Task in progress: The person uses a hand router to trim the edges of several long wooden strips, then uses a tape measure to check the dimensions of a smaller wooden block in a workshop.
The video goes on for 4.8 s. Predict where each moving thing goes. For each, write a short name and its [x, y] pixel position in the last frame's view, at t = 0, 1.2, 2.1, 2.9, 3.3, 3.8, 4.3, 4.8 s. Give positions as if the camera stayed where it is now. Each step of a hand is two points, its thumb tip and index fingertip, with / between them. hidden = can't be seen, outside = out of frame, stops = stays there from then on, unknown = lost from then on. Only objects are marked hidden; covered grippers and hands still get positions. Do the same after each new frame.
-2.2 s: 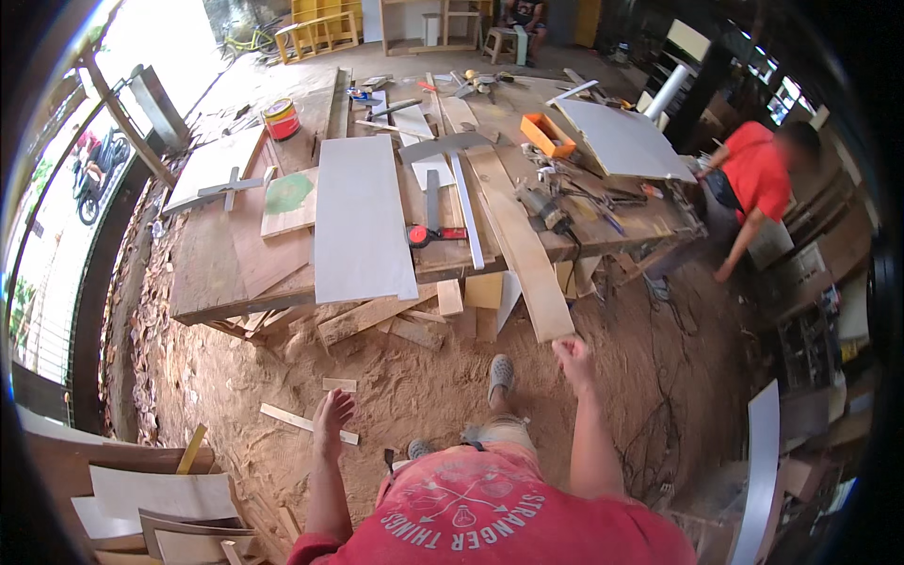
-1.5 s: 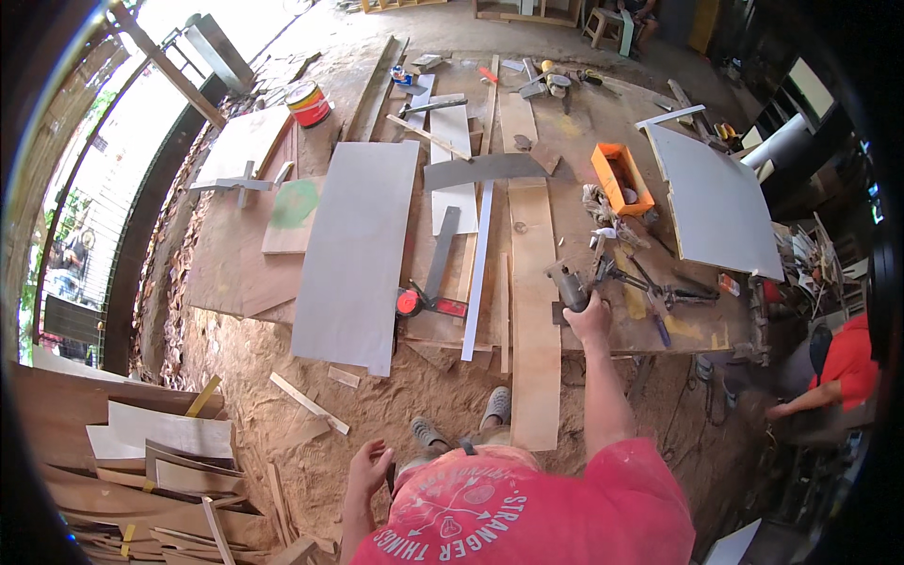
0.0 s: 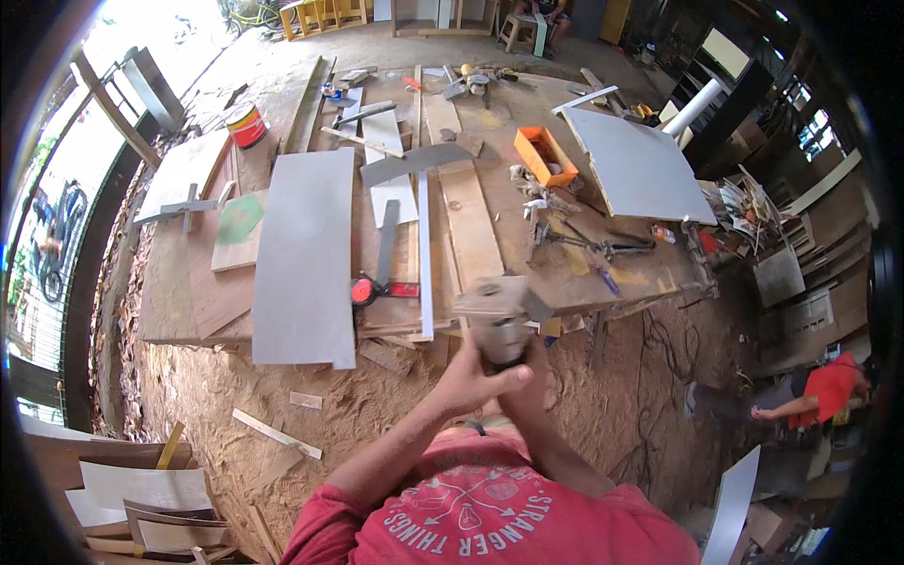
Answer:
grey corded hand router: [500, 325] [525, 318] [513, 370] [527, 365] [526, 360] [528, 371] [518, 361] [517, 359]
router edge guide with wooden fence: [544, 236] [549, 180] [534, 196] [487, 286] [496, 280] [501, 294] [488, 284] [485, 284]
left hand: [524, 370]/[502, 324] [466, 332]/[517, 287] [459, 373]/[509, 323] [477, 367]/[515, 304] [482, 351]/[515, 311] [484, 373]/[513, 320] [470, 362]/[506, 309] [467, 361]/[506, 310]
right hand: [484, 368]/[501, 344] [540, 218]/[546, 238] [537, 249]/[525, 252] [529, 277]/[523, 259] [532, 275]/[528, 259] [549, 275]/[556, 258] [511, 290]/[495, 286] [505, 286]/[492, 290]

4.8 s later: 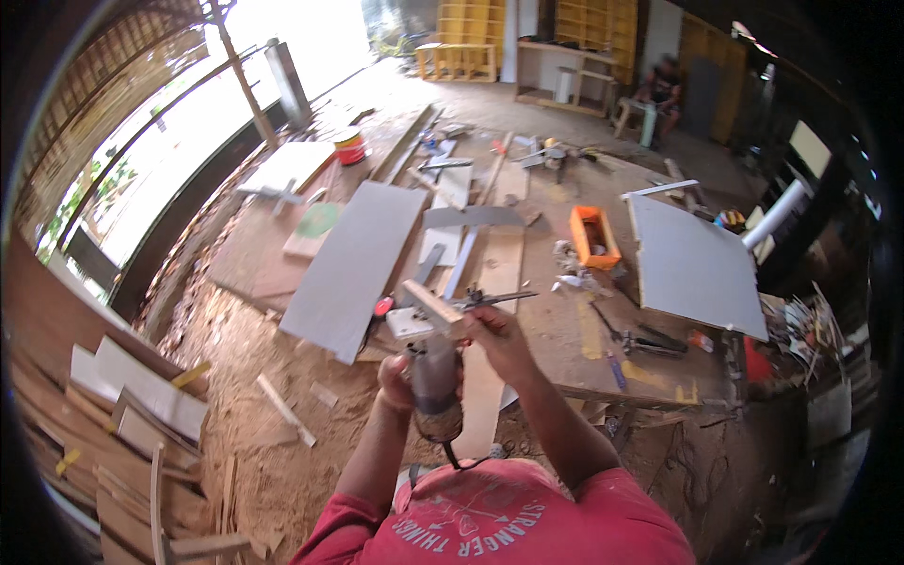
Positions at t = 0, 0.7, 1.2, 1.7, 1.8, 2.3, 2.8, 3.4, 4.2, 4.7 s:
grey corded hand router: [432, 374] [443, 370] [439, 387] [424, 408] [423, 409] [415, 405] [449, 408] [452, 393] [451, 390] [443, 377]
router edge guide with wooden fence: [439, 309] [455, 308] [466, 331] [450, 369] [448, 370] [442, 375] [503, 376] [506, 366] [498, 361] [480, 336]
left hand: [394, 359]/[459, 342] [407, 355]/[470, 342] [425, 378]/[463, 359] [407, 397]/[448, 392] [406, 399]/[447, 394] [411, 393]/[448, 388] [471, 401]/[478, 395] [485, 375]/[480, 384] [476, 368]/[474, 386] [438, 352]/[462, 365]
right hand: [465, 321]/[456, 322] [481, 324]/[471, 323] [503, 324]/[506, 325] [486, 363]/[479, 360] [484, 370]/[477, 365] [481, 379]/[472, 369] [512, 383]/[501, 377] [509, 377]/[501, 380] [506, 373]/[502, 371] [504, 348]/[493, 333]

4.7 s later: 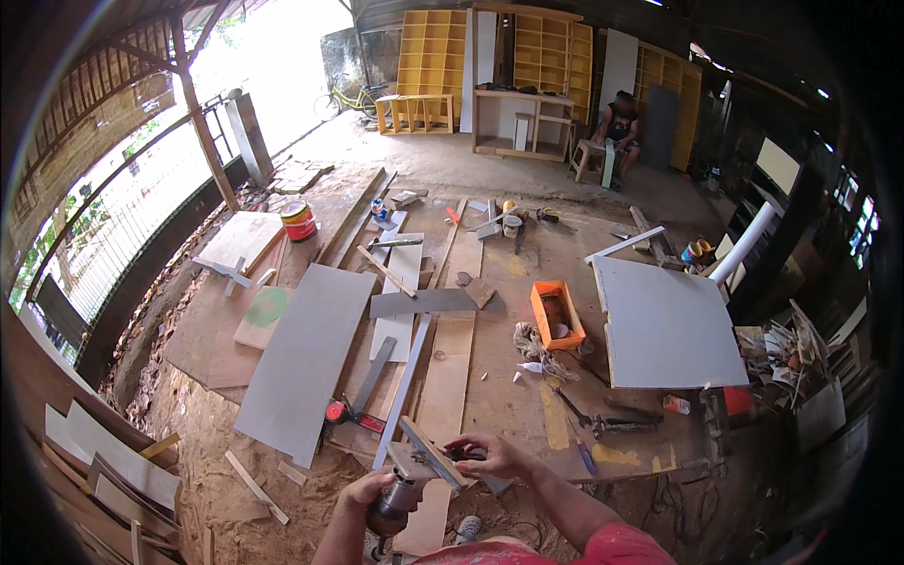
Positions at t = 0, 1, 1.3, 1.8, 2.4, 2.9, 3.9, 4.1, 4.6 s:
grey corded hand router: [398, 494] [367, 486] [377, 489] [374, 490] [366, 497] [384, 510] [393, 504] [392, 506] [393, 495]
router edge guide with wooden fence: [434, 452] [415, 427] [430, 429] [432, 433] [424, 436] [443, 458] [424, 443] [427, 450] [440, 427]
left hand: [390, 474]/[418, 478] [331, 480]/[382, 461] [339, 480]/[397, 456] [328, 482]/[395, 456] [321, 489]/[394, 464] [363, 534]/[393, 473] [380, 525]/[405, 467] [378, 524]/[405, 472] [362, 506]/[416, 465]
right hand: [460, 463]/[448, 446] [431, 470]/[427, 457] [411, 452]/[406, 441] [410, 453]/[404, 444] [404, 458]/[398, 446] [524, 491]/[516, 481] [444, 501]/[439, 493] [451, 502]/[455, 498] [434, 465]/[426, 448]

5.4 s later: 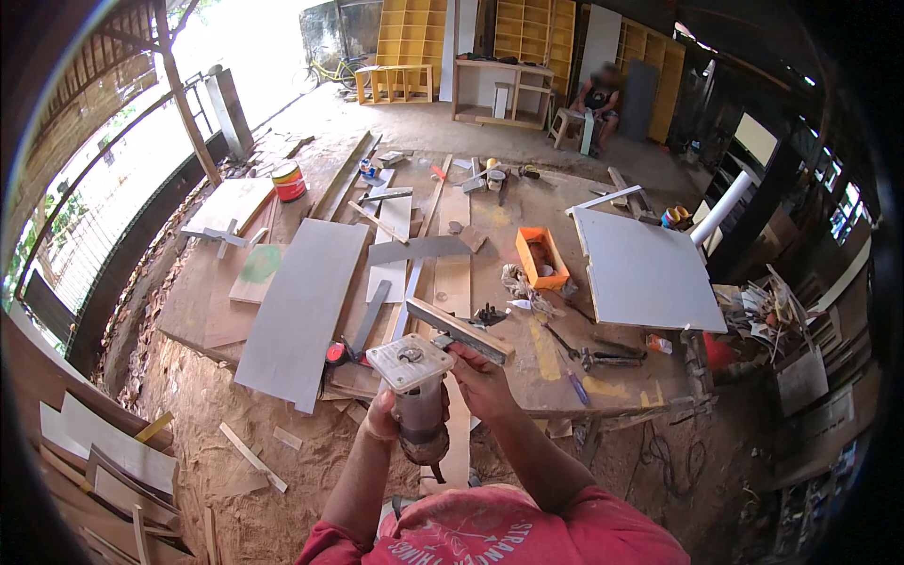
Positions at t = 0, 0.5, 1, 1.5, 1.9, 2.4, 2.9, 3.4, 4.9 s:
grey corded hand router: [418, 395] [421, 401] [421, 399] [424, 399] [418, 397] [429, 397] [430, 398] [415, 407] [264, 467]
router edge guide with wooden fence: [460, 331] [466, 336] [463, 332] [465, 325] [455, 322] [460, 319] [466, 323] [445, 330] [237, 400]
left hand: [387, 397]/[436, 369] [388, 399]/[441, 375] [381, 393]/[441, 373] [379, 370]/[442, 360] [375, 369]/[439, 369] [401, 377]/[442, 365] [405, 382]/[449, 372] [388, 391]/[422, 369] [234, 474]/[263, 446]
right hand: [453, 353]/[442, 349] [449, 361]/[441, 349] [452, 354]/[444, 352] [455, 343]/[443, 348] [447, 344]/[436, 358] [459, 341]/[447, 340] [461, 348]/[451, 343] [441, 353]/[429, 353] [401, 512]/[400, 510]

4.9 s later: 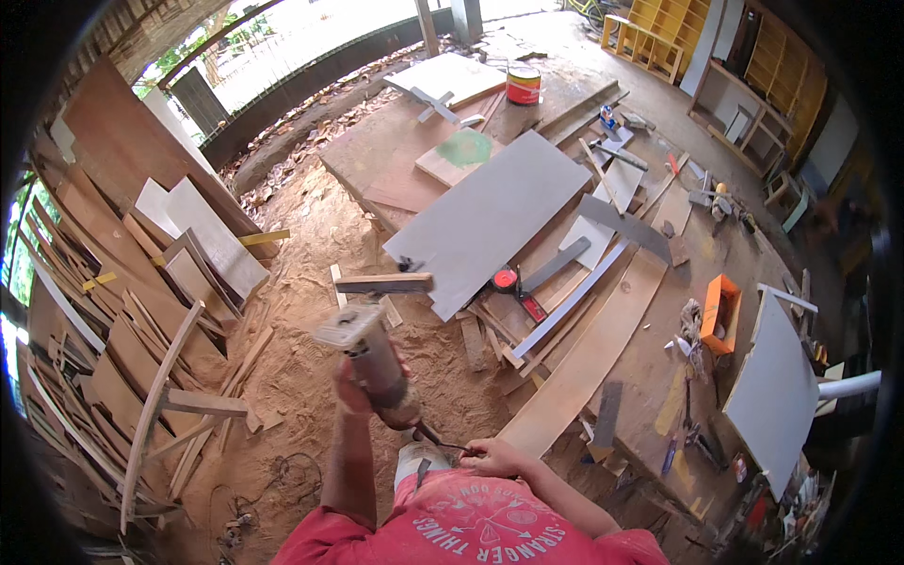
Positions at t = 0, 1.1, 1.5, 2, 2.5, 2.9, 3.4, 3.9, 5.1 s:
grey corded hand router: [374, 364] [169, 348] [174, 344] [162, 322] [150, 327] [158, 332] [167, 301] [181, 304] [191, 314]
router edge guide with wooden fence: [386, 284] [164, 290] [171, 292] [146, 289] [136, 310] [144, 325] [152, 311] [168, 319] [180, 330]
left hand: [337, 359]/[384, 341] [147, 364]/[173, 326] [154, 361]/[182, 327] [140, 342]/[163, 309] [136, 348]/[150, 319] [144, 351]/[157, 330] [155, 317]/[167, 303] [170, 322]/[181, 308] [182, 328]/[194, 319]
right hand: [462, 463]/[461, 458] [345, 347]/[353, 355] [246, 263]/[249, 281] [187, 207]/[180, 232] [159, 219]/[161, 235] [257, 271]/[256, 274] [277, 275]/[280, 277] [272, 257]/[269, 254] [269, 249]/[275, 245]

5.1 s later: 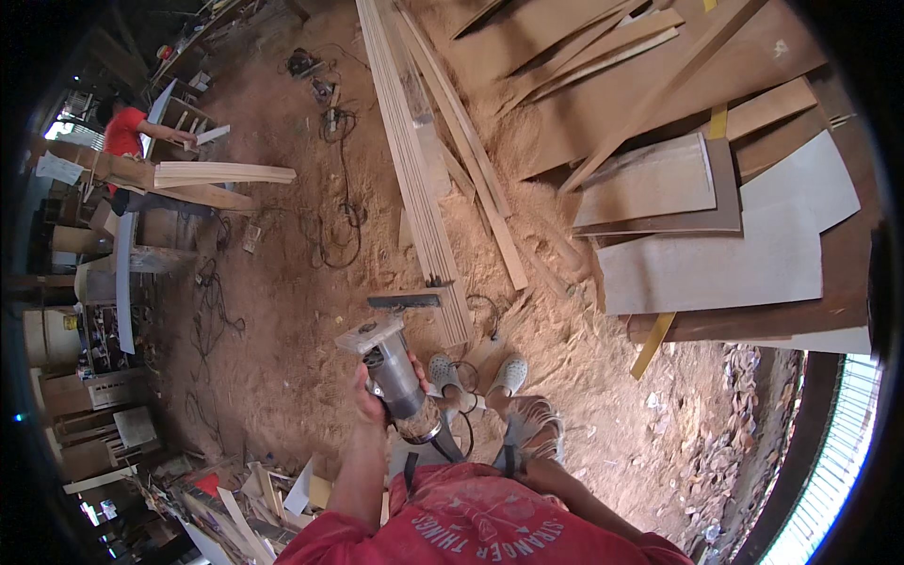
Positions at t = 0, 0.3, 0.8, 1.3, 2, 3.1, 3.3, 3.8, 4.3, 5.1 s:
grey corded hand router: [394, 379] [373, 358] [401, 335] [407, 370] [497, 395] [512, 397] [490, 379] [459, 366] [525, 360] [489, 286]
router edge guide with wooden fence: [407, 298] [398, 292] [382, 261] [375, 328] [539, 388] [495, 413] [489, 407] [475, 400] [500, 384] [520, 311]
left hand: [348, 368]/[407, 357] [325, 353]/[392, 346] [365, 322]/[413, 325] [386, 363]/[407, 366] [469, 345]/[515, 396] [456, 306]/[462, 301] [452, 303]/[462, 301] [454, 309]/[456, 306] [455, 308]/[458, 302] [467, 339]/[454, 317]
right hand: [516, 471]/[525, 470] [542, 394]/[550, 382] [542, 346]/[554, 339] [532, 322]/[542, 311] [506, 400]/[504, 408] [529, 438]/[538, 368] [500, 411]/[493, 335] [459, 377]/[451, 339] [567, 414]/[549, 352] [477, 291]/[488, 276]

